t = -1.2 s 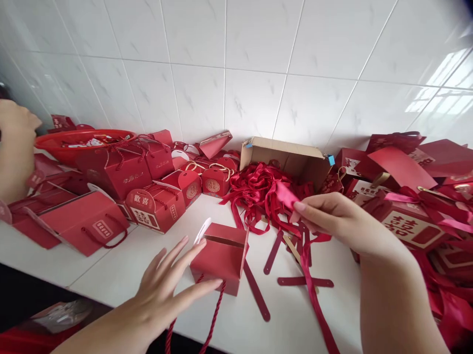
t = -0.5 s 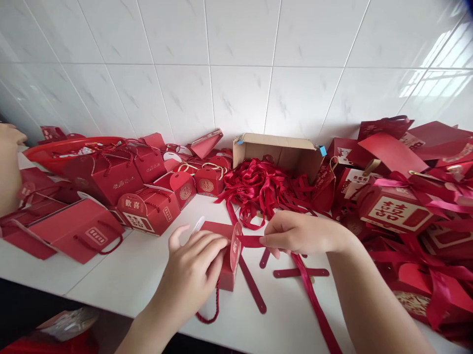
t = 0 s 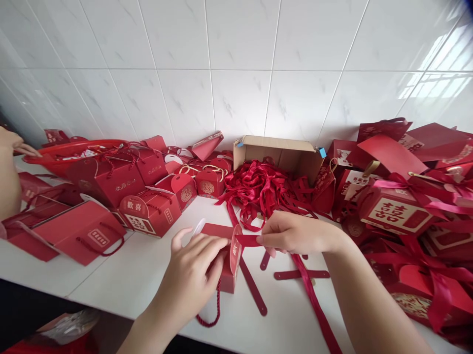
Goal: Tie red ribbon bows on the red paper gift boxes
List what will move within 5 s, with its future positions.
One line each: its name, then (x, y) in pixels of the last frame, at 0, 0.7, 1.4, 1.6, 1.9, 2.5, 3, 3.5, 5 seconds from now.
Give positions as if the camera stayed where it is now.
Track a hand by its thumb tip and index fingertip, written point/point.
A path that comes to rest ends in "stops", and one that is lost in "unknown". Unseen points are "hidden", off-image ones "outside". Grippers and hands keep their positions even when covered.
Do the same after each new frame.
red paper gift box with rope handle: (224, 256) (226, 257) (214, 255) (215, 255) (223, 269) (225, 272) (224, 274) (224, 275) (229, 278)
red satin ribbon: (302, 269) (300, 274) (263, 228) (253, 246) (243, 265) (248, 274) (248, 276) (249, 280) hidden
left hand: (216, 251)/(230, 250) (220, 241)/(227, 240) (204, 246)/(199, 219) (202, 253)/(193, 228) (206, 258)/(202, 243) (206, 265)/(203, 249) stops
right hand: (263, 244)/(278, 259) (235, 234)/(235, 219) (300, 196)/(293, 197) unknown

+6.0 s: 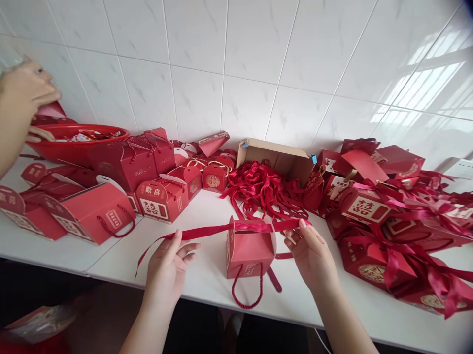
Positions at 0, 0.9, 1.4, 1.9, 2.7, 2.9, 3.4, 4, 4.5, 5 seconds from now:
red satin ribbon: (245, 227) (249, 226) (256, 225) (258, 226) (266, 172) (266, 173) (249, 194) (247, 236) (249, 231) (248, 235)
left hand: (186, 231)/(182, 240) (191, 197)/(193, 207) (237, 169)/(236, 175) (241, 151)/(245, 152) (266, 177)/(253, 156) (266, 183)/(253, 148) (249, 180)/(254, 167) (164, 231)/(176, 216) (238, 235)/(230, 230) (237, 237)/(234, 226)
right hand: (300, 223)/(295, 229) (325, 201)/(320, 201) (311, 171)/(304, 182) (298, 166)/(292, 167) (274, 174)/(267, 175) (272, 177)/(263, 187) (274, 194)/(253, 197) (313, 243)/(317, 254) (265, 224)/(268, 231) (257, 232)/(270, 244)

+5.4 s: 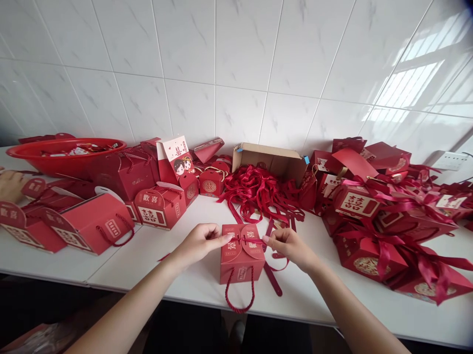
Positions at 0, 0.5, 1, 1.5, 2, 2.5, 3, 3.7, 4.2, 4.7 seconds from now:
red satin ribbon: (242, 238) (258, 225) (246, 231) (253, 228) (251, 228) (244, 235) (237, 233) (242, 226) (238, 231) (239, 232)
left hand: (233, 234)/(213, 242) (246, 235)/(243, 227) (240, 217)/(237, 224) (245, 229)/(245, 231) (241, 223)/(242, 224) (222, 231)/(220, 226) (227, 235)/(225, 238) (243, 227)/(237, 229) (234, 235)/(234, 237) (232, 237)/(237, 238)
right hand: (262, 238)/(275, 252) (266, 226)/(261, 226) (248, 233)/(241, 233) (264, 226)/(265, 234) (256, 232)/(251, 228) (241, 239)/(239, 240) (241, 232)/(237, 237) (240, 226)/(254, 245) (242, 230)/(240, 231) (243, 236)/(239, 238)

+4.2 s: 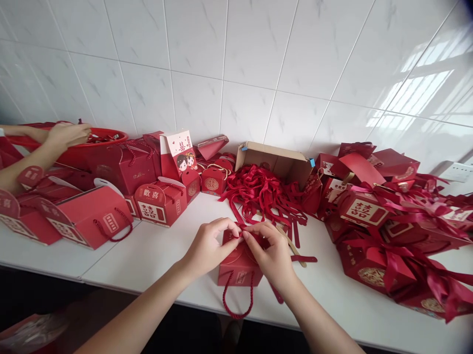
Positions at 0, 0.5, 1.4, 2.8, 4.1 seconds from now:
red paper gift box with rope handle: (240, 262) (240, 262) (240, 266) (241, 277) (241, 275)
red satin ribbon: (242, 233) (242, 234) (243, 236) (250, 261) (259, 275)
left hand: (237, 237)/(237, 239) (235, 239)/(240, 241) (238, 244)/(239, 242) (236, 244)/(241, 248) (239, 247)/(225, 247)
right hand: (247, 233)/(243, 233) (246, 239)/(242, 240) (244, 235)/(241, 249) (249, 240)/(246, 238) (256, 257)/(238, 271)

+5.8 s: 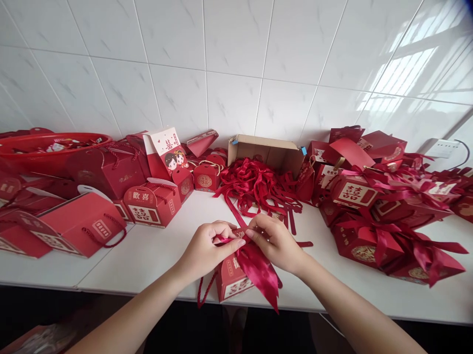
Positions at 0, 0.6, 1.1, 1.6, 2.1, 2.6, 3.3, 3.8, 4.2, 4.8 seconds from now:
left hand: (241, 239)/(225, 251) (240, 243)/(239, 245) (243, 241)/(240, 248) (241, 243)/(218, 257) (243, 245)/(221, 255) (244, 245)/(221, 254) (244, 244)/(225, 255) (245, 246)/(228, 256) stops
right hand: (249, 230)/(253, 239) (250, 225)/(254, 238) (245, 234)/(250, 241) (251, 227)/(254, 238) (249, 234)/(255, 239) (255, 228)/(258, 236) (257, 235)/(253, 228) (251, 237)/(253, 235) (258, 238)/(257, 239) (261, 236)/(253, 237)

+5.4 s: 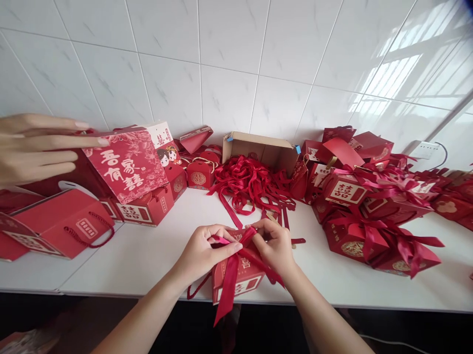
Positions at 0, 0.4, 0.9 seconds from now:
red paper gift box with rope handle: (237, 270) (237, 270) (282, 224)
red satin ribbon: (242, 247) (236, 247) (282, 203)
left hand: (241, 243)/(232, 250) (230, 234)/(221, 239) (197, 237)/(200, 237)
right hand: (251, 232)/(250, 236) (261, 249)/(256, 224) (290, 242)/(304, 190)

